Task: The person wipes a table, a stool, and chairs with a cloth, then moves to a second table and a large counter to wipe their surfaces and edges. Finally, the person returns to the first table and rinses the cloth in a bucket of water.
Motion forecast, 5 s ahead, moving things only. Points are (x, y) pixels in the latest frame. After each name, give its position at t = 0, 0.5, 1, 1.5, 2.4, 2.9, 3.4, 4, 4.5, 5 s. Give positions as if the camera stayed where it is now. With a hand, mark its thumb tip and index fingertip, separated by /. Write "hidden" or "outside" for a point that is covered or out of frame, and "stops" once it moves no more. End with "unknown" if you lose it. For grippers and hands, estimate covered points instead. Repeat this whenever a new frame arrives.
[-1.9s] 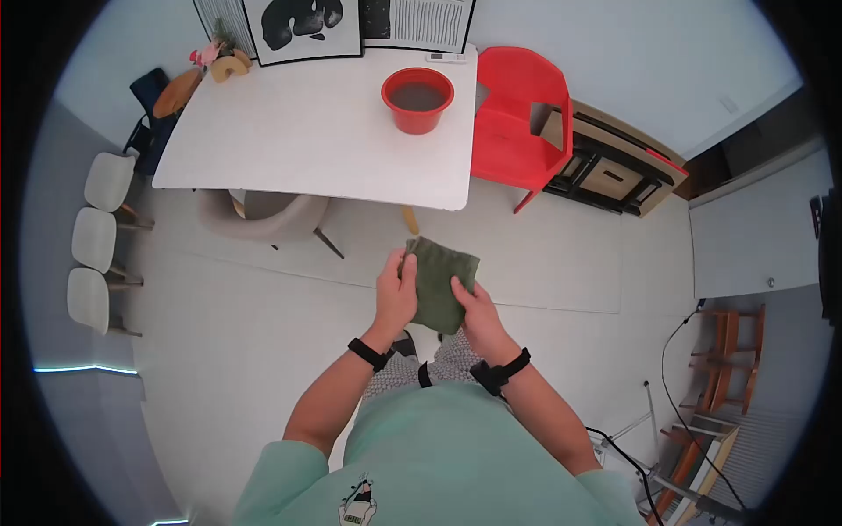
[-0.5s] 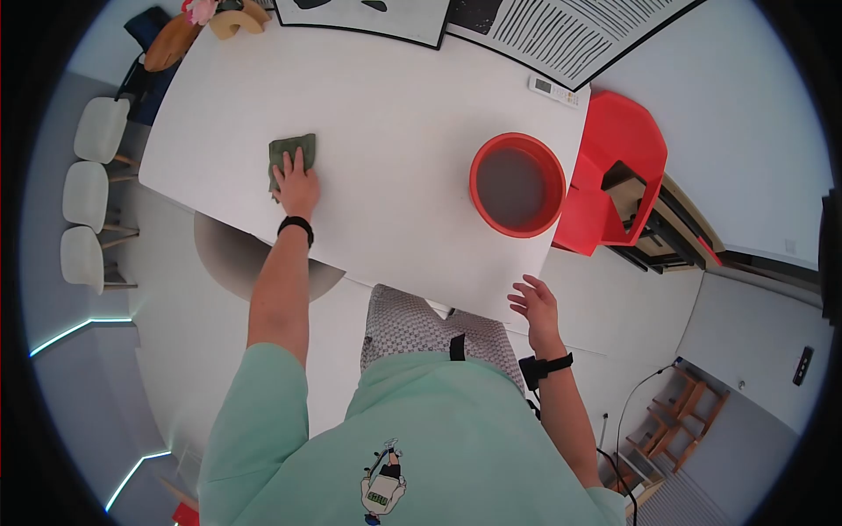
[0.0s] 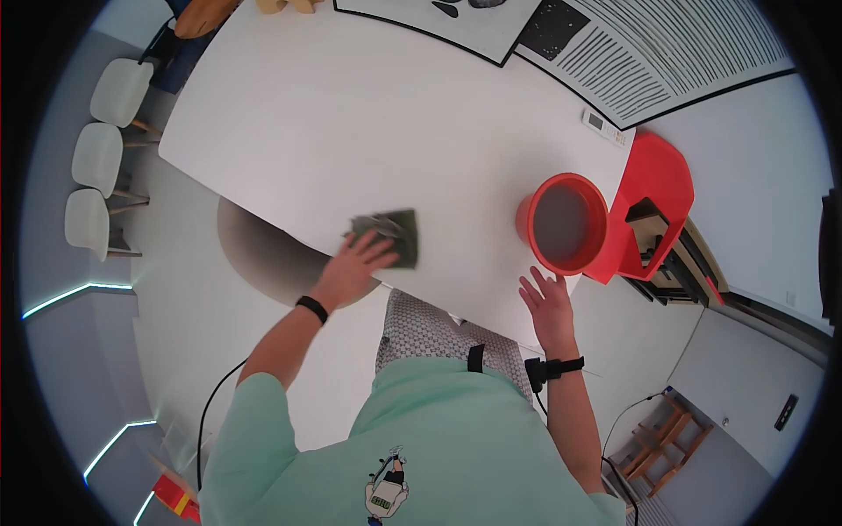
green cleaning cloth: (387, 238) (425, 95) (270, 92) (403, 246) (173, 158) (158, 147) (216, 209) (274, 275) (324, 277) (233, 255)
left hand: (369, 270)/(394, 254) (434, 128)/(447, 100) (273, 117)/(279, 89) (408, 289)/(419, 259) (187, 170)/(179, 156) (163, 165)/(162, 145) (206, 224)/(215, 210) (268, 305)/(283, 292) (299, 300)/(319, 302) (229, 275)/(240, 269)
right hand: (552, 279)/(547, 265) (565, 263)/(555, 255) (567, 260)/(556, 254) (570, 262)/(555, 254) (325, 345)/(360, 340) (245, 264)/(272, 259) (244, 248)/(256, 244) (298, 296)/(318, 285) (339, 297)/(361, 290) (320, 290)/(350, 286)

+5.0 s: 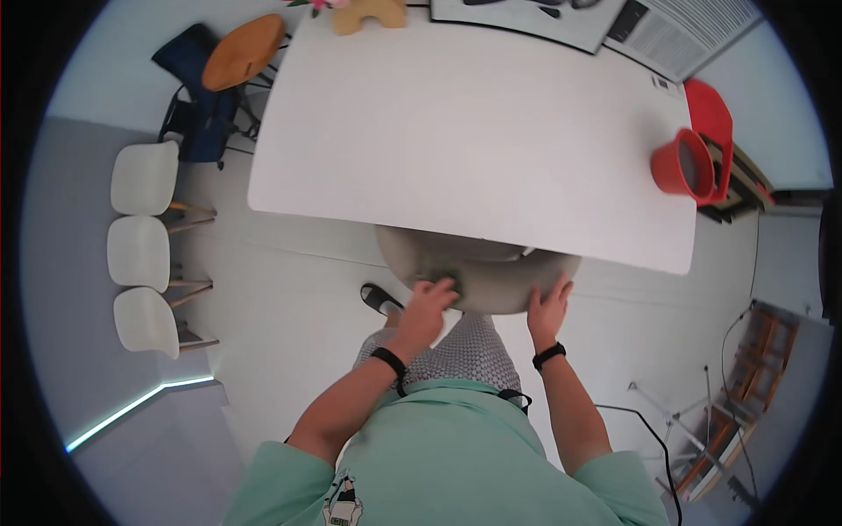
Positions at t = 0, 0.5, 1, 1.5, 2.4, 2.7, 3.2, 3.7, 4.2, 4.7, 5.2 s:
green cleaning cloth: (439, 284) (276, 229) (254, 172) (286, 67) (201, 78) (223, 72) (237, 25) (193, 89) (139, 131) (117, 197) (110, 210)
left hand: (441, 308)/(454, 295) (280, 246)/(284, 226) (252, 193)/(257, 176) (278, 84)/(290, 70) (203, 95)/(204, 79) (215, 86)/(224, 78) (237, 40)/(242, 24) (186, 106)/(192, 94) (130, 139)/(140, 131) (113, 196)/(119, 193) (109, 208)/(109, 213)
right hand: (536, 288)/(566, 273) (391, 283)/(409, 262) (308, 215)/(321, 191) (262, 163)/(273, 141) (237, 128)/(252, 108) (222, 87)/(235, 70) (234, 79)/(237, 63) (243, 66)/(246, 58) (140, 120)/(144, 122) (119, 188)/(119, 187) (133, 159)/(137, 157)

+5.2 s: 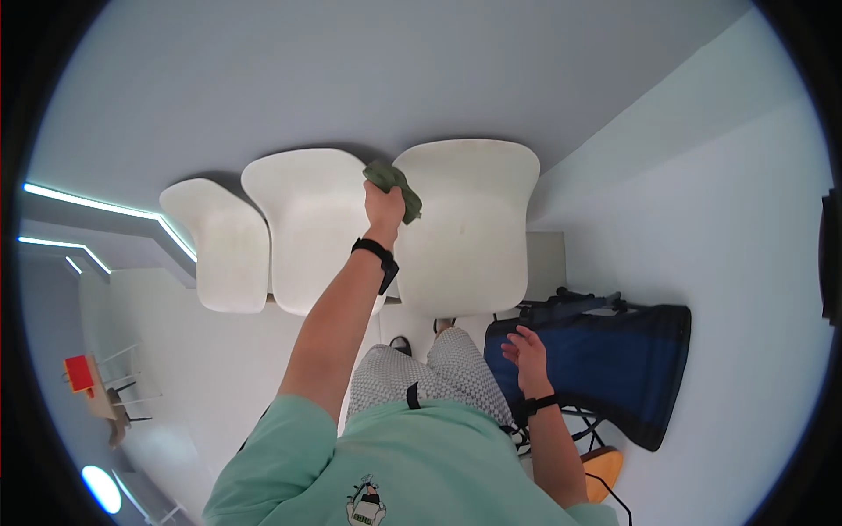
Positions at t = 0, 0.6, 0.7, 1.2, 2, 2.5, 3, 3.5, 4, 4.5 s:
green cleaning cloth: (393, 189) (497, 162) (477, 168) (511, 154) (494, 169) (297, 171) (324, 145) (297, 152) (221, 168) (173, 184)
left hand: (398, 187)/(383, 179) (504, 169)/(498, 157) (471, 165)/(463, 155) (519, 167)/(513, 152) (484, 168)/(480, 157) (286, 172)/(282, 171) (329, 151)/(324, 133) (299, 153)/(289, 142) (217, 167)/(216, 161) (181, 187)/(175, 183)
right hand: (514, 335)/(516, 326) (539, 261)/(543, 250) (535, 204)/(540, 189) (533, 145)/(521, 159) (531, 150)/(522, 156) (411, 167)/(417, 141) (361, 274)/(378, 249) (431, 359)/(449, 348) (394, 391)/(412, 385) (290, 364)/(305, 351)

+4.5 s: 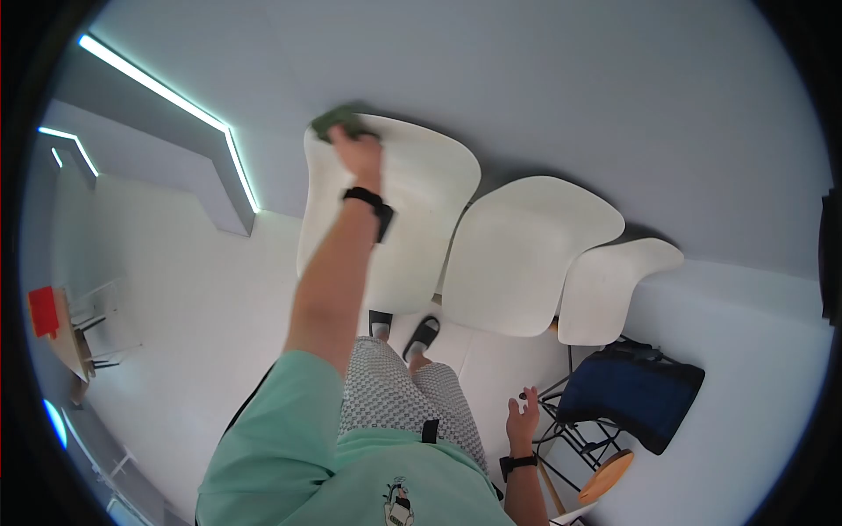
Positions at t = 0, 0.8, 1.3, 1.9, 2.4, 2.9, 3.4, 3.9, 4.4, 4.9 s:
green cleaning cloth: (342, 124) (407, 164) (364, 183) (426, 269) (305, 334) (250, 429) (157, 437) (104, 410) (75, 360) (66, 354)
left hand: (359, 137)/(345, 123) (420, 174)/(403, 157) (362, 197)/(366, 191) (417, 290)/(431, 281) (299, 333)/(303, 323) (260, 445)/(248, 416) (168, 448)/(162, 433) (113, 421)/(107, 412) (80, 372)/(76, 359) (72, 371)/(71, 374)
right hand: (512, 401)/(525, 388) (485, 431)/(494, 423) (476, 431)/(483, 424) (479, 408)/(482, 401) (496, 388)/(501, 382) (247, 399)/(251, 410) (159, 428)/(163, 423) (102, 395)/(102, 392) (75, 350)/(75, 344) (65, 327)/(66, 321)

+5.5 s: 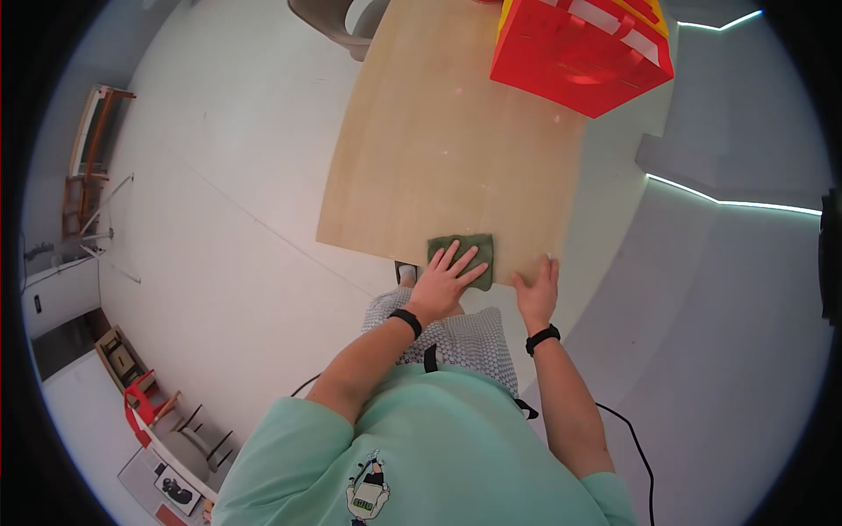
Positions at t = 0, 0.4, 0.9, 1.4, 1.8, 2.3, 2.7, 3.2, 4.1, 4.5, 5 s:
green cleaning cloth: (462, 260) (339, 241) (343, 248) (392, 231) (432, 88) (410, 231) (381, 105) (355, 228) (364, 229) (374, 211) (352, 146)
left hand: (463, 287)/(486, 265) (331, 263)/(355, 246) (333, 273)/(352, 262) (369, 246)/(396, 242) (449, 108)/(448, 81) (391, 260)/(418, 247) (376, 128)/(400, 108) (351, 258)/(371, 234) (358, 248)/(380, 225) (298, 253)/(304, 230) (220, 241)/(221, 236)
right hand: (516, 277)/(546, 256) (518, 284)/(547, 263) (520, 284)/(547, 265) (521, 285)/(553, 262) (522, 282)/(551, 259) (416, 268)/(421, 233) (449, 249)/(461, 223) (470, 287)/(482, 267) (410, 284)/(416, 264) (367, 223)/(388, 201) (344, 156)/(363, 136)

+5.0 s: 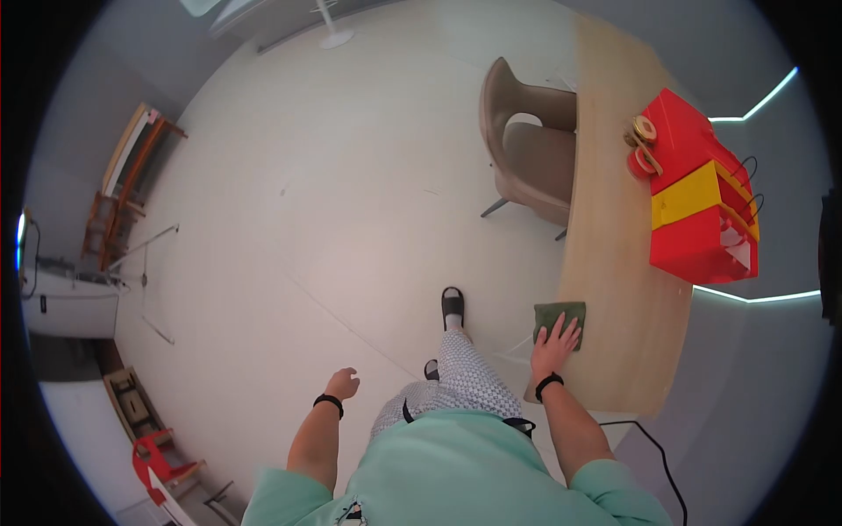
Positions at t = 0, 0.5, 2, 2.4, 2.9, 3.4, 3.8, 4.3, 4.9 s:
green cleaning cloth: (559, 325) (581, 179) (593, 57) (600, 111) (593, 53) (638, 43) (561, 3) (553, 11) outside
left hand: (357, 379)/(354, 371) (355, 214)/(356, 213) (413, 23)/(416, 26) outside/(471, 2) outside outside outside outside/(449, 3) outside
right hand: (545, 330)/(564, 314) (572, 182)/(586, 170) (588, 55)/(596, 57) (599, 105)/(605, 117) (584, 51)/(595, 53) (631, 41)/(638, 43) (556, 4)/outside (547, 12)/(553, 10) outside

